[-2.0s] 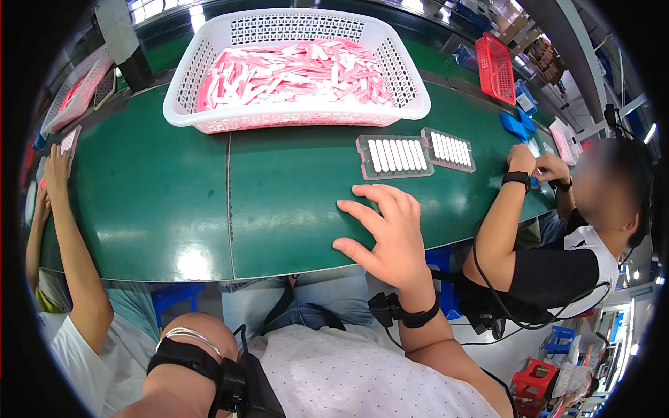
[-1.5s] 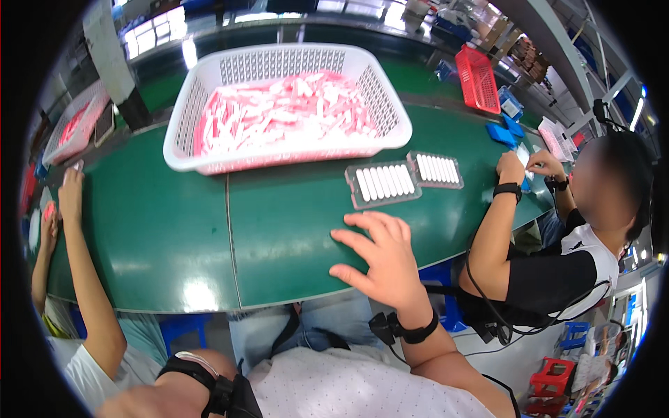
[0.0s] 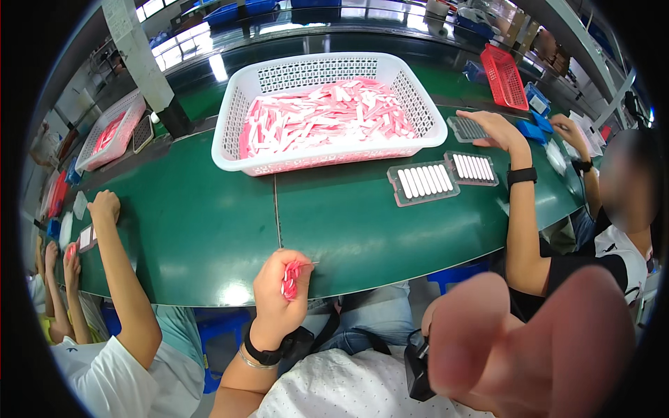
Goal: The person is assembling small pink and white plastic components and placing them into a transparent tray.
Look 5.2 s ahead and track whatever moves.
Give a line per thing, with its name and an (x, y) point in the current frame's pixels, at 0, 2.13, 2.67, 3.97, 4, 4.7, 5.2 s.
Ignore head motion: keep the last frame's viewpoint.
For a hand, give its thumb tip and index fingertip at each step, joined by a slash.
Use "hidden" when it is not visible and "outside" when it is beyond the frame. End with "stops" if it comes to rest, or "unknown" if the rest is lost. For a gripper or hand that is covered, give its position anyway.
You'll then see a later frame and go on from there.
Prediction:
bunch of pink and white sticks: (291, 280) (296, 287) (300, 285) (318, 278) (318, 278) (323, 280) (315, 283)
clear slotted plastic tray: hidden (460, 124) (459, 130) (319, 255) stops
pink and white stick: hidden hidden hidden (347, 272) (348, 277) (353, 247) (351, 252)
left hand: (306, 266)/(301, 264) (312, 275)/(307, 270) (312, 276)/(310, 270) (337, 279)/(341, 274) (337, 279)/(343, 275) (340, 280)/(346, 277) (336, 282)/(345, 290)
right hand: (476, 311)/(510, 241) (388, 263)/(398, 261) (481, 144)/(476, 120) (351, 275)/(348, 262) (352, 277)/(350, 264) (357, 249)/(354, 236) (359, 275)/(347, 250)

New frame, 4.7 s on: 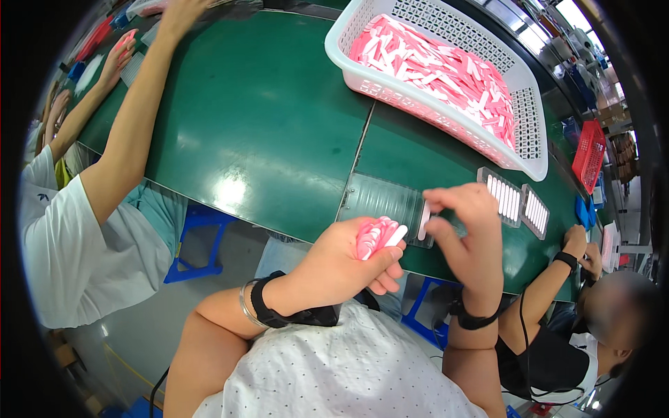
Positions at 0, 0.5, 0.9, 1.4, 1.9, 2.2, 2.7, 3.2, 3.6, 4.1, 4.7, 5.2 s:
bunch of pink and white sticks: (377, 237) (372, 238) (370, 234) (370, 244) (375, 240) (355, 236) (373, 239) (357, 234) (349, 234) (346, 230) (358, 241) (338, 233)
pink and white stick: hidden (410, 253) (401, 230) (414, 250) (415, 222) stops
pink and white stick: hidden hidden hidden hidden hidden hidden hidden (390, 252) (395, 215) (385, 215) stops
pink and white stick: hidden hidden hidden hidden hidden hidden hidden hidden hidden hidden (381, 234) (402, 207)
left hand: (399, 248)/(400, 246) (399, 251)/(398, 261) (394, 237)/(389, 236) (395, 245)/(390, 239) (396, 244)/(390, 238) (381, 235)/(388, 232) (391, 250)/(390, 246) (377, 242)/(384, 240) (371, 238)/(380, 235) (369, 234)/(382, 241) (379, 245)/(378, 241) (367, 231)/(370, 231)
right hand: (424, 223)/(432, 210) (415, 252)/(423, 223) (413, 257)/(441, 197) (421, 252)/(431, 241) (417, 241)/(423, 231) (427, 229)/(428, 225) (411, 241)/(415, 223) (404, 244)/(412, 232) (408, 208)/(416, 195) (391, 237)/(394, 232) (393, 236)/(398, 212) (413, 225)/(414, 219)

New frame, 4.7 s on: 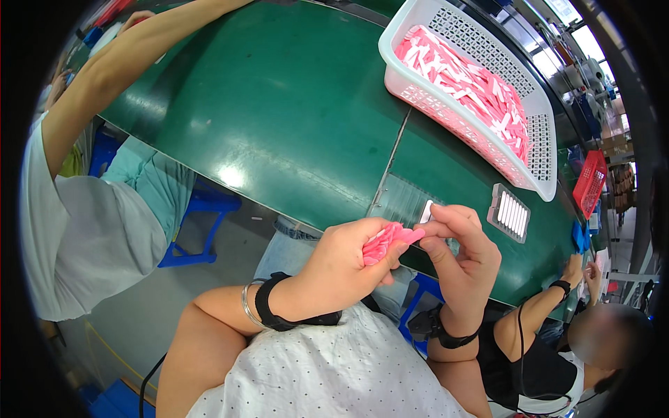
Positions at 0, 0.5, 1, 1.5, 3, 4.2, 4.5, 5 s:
bunch of pink and white sticks: (384, 241) (367, 232) (381, 237) (360, 225) (346, 220) (326, 211) (327, 213) (319, 210)
pink and white stick: (414, 236) (436, 212) (416, 216) stops
pink and white stick: hidden hidden (409, 235) (418, 217) (408, 214) stops
pink and white stick: hidden hidden hidden hidden (422, 203) (400, 210) stops
pink and white stick: hidden hidden hidden hidden hidden (404, 204) (391, 203) (391, 214)
left hand: (406, 247)/(402, 243) (398, 233)/(397, 233) (402, 245)/(398, 238) (385, 233)/(393, 231) (377, 229)/(385, 233) (353, 212)/(360, 208) stops
right hand: (420, 239)/(428, 217) (439, 231)/(442, 224) (415, 238)/(418, 222) (428, 214)/(440, 208) (427, 211)/(441, 211) (411, 218)/(418, 216) (385, 235)/(396, 207) (400, 275)/(440, 193)

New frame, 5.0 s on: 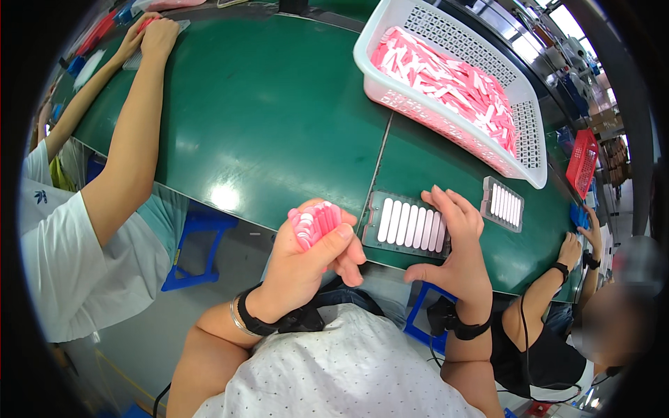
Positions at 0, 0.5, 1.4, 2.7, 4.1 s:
bunch of pink and white sticks: (315, 223) (288, 167) (320, 170) (384, 245) (386, 238)
clear slotted plastic tray: (409, 225) (468, 193) (508, 214) stops
left hand: (343, 224)/(349, 219) (316, 163)/(322, 158) (339, 165)/(340, 165) (401, 255)/(397, 247) (407, 249)/(412, 238)
right hand: (401, 277)/(432, 193) (469, 225)/(484, 183) (541, 203)/(542, 169) (391, 254)/(400, 230) (419, 242)/(420, 219)

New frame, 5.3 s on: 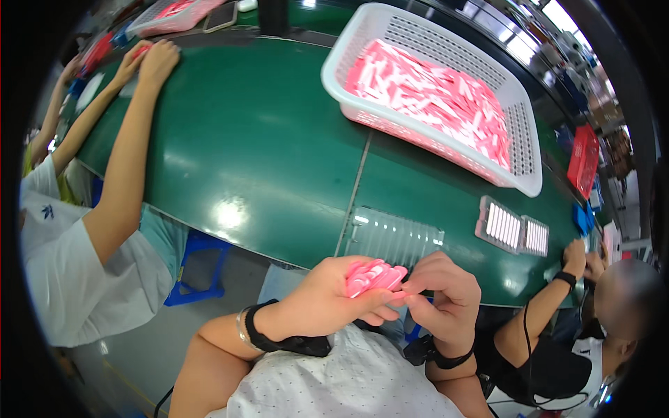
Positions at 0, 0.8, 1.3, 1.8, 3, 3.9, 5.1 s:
bunch of pink and white sticks: (373, 278) (386, 265) (366, 254) (371, 257) (371, 256) (378, 258) (358, 254)
pink and white stick: (398, 291) (432, 244) stops
pink and white stick: hidden (414, 263) (420, 242) (425, 240) hidden hidden (416, 252)
pink and white stick: hidden hidden hidden hidden (402, 260) (412, 267) (411, 248)
left hand: (393, 288)/(397, 275) (406, 280)/(406, 269) (394, 269)/(392, 258) (396, 274)/(393, 264) (388, 270)/(394, 255) (394, 270)/(399, 258) (385, 266)/(391, 254)
right hand: (411, 291)/(415, 280) (416, 267)/(421, 249) (438, 259)/(438, 258) (421, 268)/(428, 258) (406, 263)/(416, 245) (422, 265)/(434, 235) (422, 258)/(428, 249)

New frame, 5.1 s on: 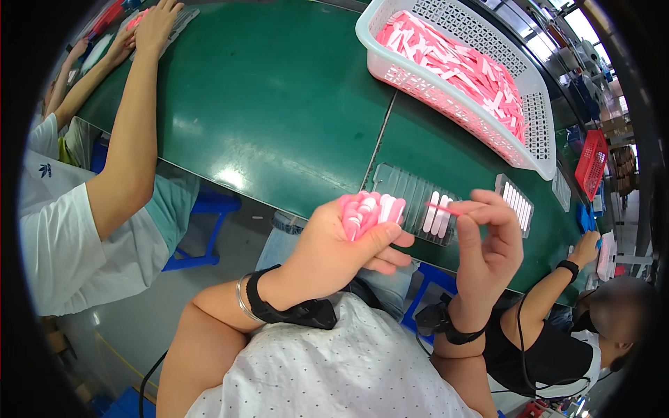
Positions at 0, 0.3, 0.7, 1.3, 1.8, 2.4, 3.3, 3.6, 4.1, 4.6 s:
bunch of pink and white sticks: (371, 214) (373, 214) (378, 221) (375, 218) (369, 226) (370, 218) (358, 206) (358, 204) (360, 227) (354, 208)
pink and white stick: (445, 209) (424, 205) (419, 205) (419, 205) (419, 205) hidden hidden hidden hidden hidden
pink and white stick: hidden hidden (419, 231) (412, 200) stops
pink and white stick: hidden hidden hidden (401, 217) (416, 247) (403, 200) stops
pink and white stick: hidden hidden hidden hidden hidden hidden (390, 202) (394, 202) (402, 253) (400, 198)
left hand: (400, 227)/(404, 217) (395, 225)/(396, 220) (402, 234)/(402, 224) (397, 232)/(393, 223) (399, 247)/(396, 253) (392, 229)/(393, 221) (379, 217)/(387, 210) (379, 213)/(383, 205) (385, 238)/(388, 233) (376, 220)/(380, 214)
right hand: (436, 223)/(444, 213) (427, 226)/(429, 217) (430, 221)/(436, 216) (416, 225)/(420, 207) (429, 248)/(442, 238) (405, 222)/(410, 194) (406, 209)/(411, 173) (410, 207)/(419, 172) (410, 243)/(421, 235) (407, 192)/(424, 178)

